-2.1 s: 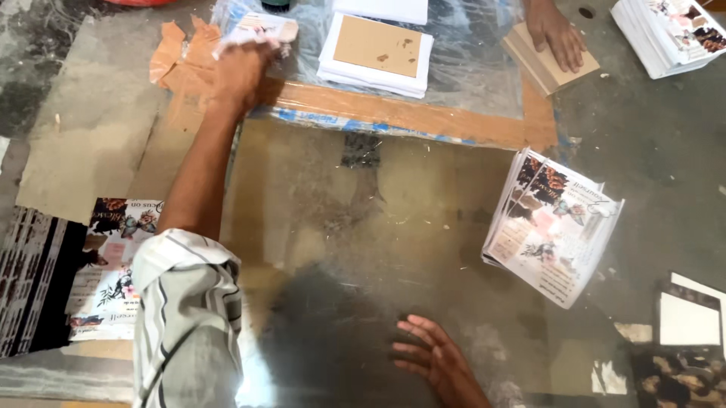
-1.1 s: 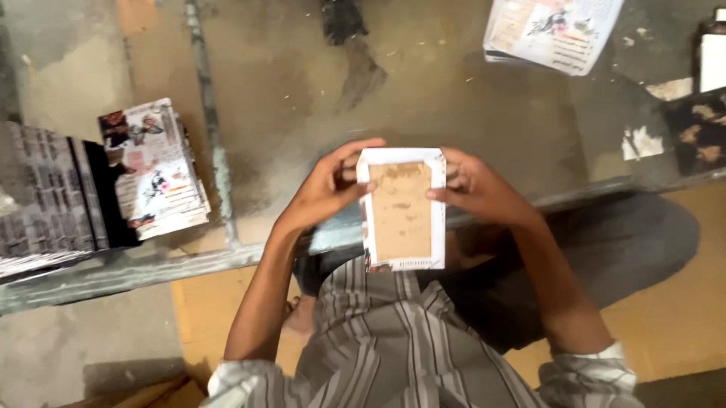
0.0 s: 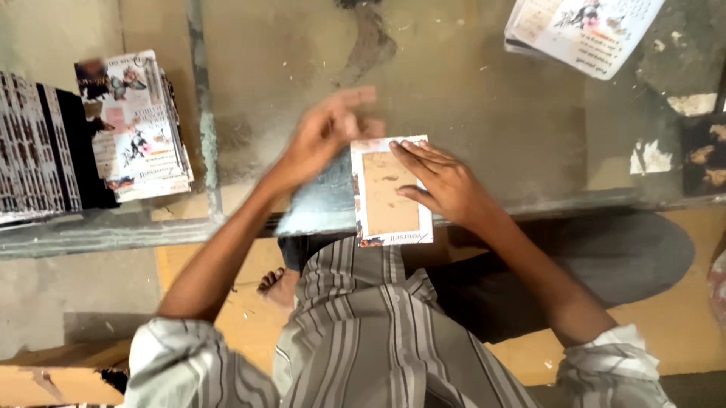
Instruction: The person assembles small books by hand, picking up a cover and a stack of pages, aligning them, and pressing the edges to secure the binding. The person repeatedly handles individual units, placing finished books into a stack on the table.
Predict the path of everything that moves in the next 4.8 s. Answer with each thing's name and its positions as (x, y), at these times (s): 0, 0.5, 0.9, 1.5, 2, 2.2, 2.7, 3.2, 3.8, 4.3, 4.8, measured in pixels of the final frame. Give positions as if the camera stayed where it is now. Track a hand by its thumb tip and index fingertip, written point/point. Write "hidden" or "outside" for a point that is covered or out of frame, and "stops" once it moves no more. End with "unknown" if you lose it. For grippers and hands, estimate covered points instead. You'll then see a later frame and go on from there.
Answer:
cardboard book cover wrapped in printed paper: (391, 190) (390, 207) (381, 203) (392, 193) (171, 108) (91, 109) (119, 100) (116, 124) stops
cardboard book cover wrapped in printed paper: (588, 14) (588, 14) (588, 14) (588, 14) (588, 14) (588, 14) (588, 14) (588, 14) (554, 4) (512, 101) (405, 202)
left hand: (361, 121)/(373, 99) (426, 133)/(436, 102) (446, 132)/(465, 103) (371, 138)/(368, 121) (187, 114)/(173, 88) (121, 150)/(115, 119) (111, 149)/(107, 171) (216, 160)/(174, 153) (560, 77)/(586, 48) (514, 64)/(548, 39) (378, 190)/(409, 157)
right hand: (398, 194)/(396, 145) (396, 199)/(422, 140) (386, 191)/(437, 125) (387, 242)/(433, 142) (410, 182)/(475, 136) (409, 179)/(463, 126) (418, 176)/(461, 128) (483, 146)/(532, 105) (586, 123)/(634, 114) (619, 141)/(625, 114) (444, 207)/(464, 197)

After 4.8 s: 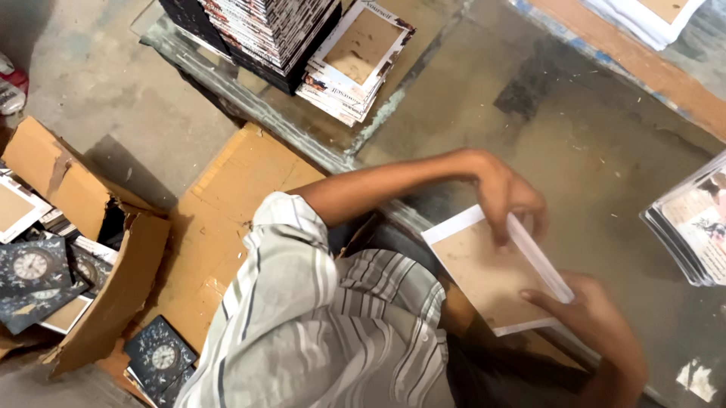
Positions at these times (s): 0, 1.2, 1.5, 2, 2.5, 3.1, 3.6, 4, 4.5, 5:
cardboard book cover wrapped in printed paper: (497, 270) (525, 239) (523, 248) (568, 238) (530, 267) (532, 262) (540, 264) (550, 269) (531, 260) (531, 267)
left hand: (496, 245)/(532, 239) (513, 217)/(523, 214) (462, 195)/(479, 192) (527, 238)/(520, 235) (520, 241)/(558, 247) (512, 240)/(541, 240) (551, 234)/(565, 214) (544, 254)/(518, 260) (550, 204)/(553, 219) (557, 212)/(556, 219)
right hand: (525, 295)/(541, 300) (530, 245)/(556, 219) (584, 287)/(633, 287) (567, 278)/(602, 269) (573, 287)/(588, 268) (531, 266)/(559, 243) (514, 281)/(589, 252) (588, 282)/(585, 265) (614, 268)/(580, 256) (601, 260)/(585, 255)

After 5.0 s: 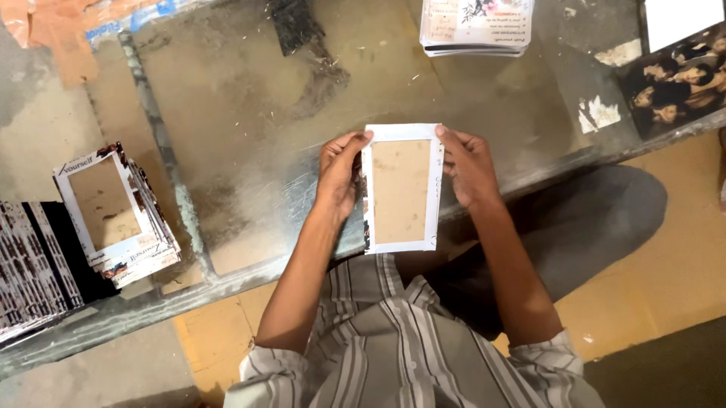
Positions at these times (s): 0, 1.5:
cardboard book cover wrapped in printed paper: (403, 188) (387, 209)
left hand: (368, 136)/(374, 141) (373, 68)/(378, 70)
right hand: (440, 131)/(429, 136) (399, 199)/(398, 172)

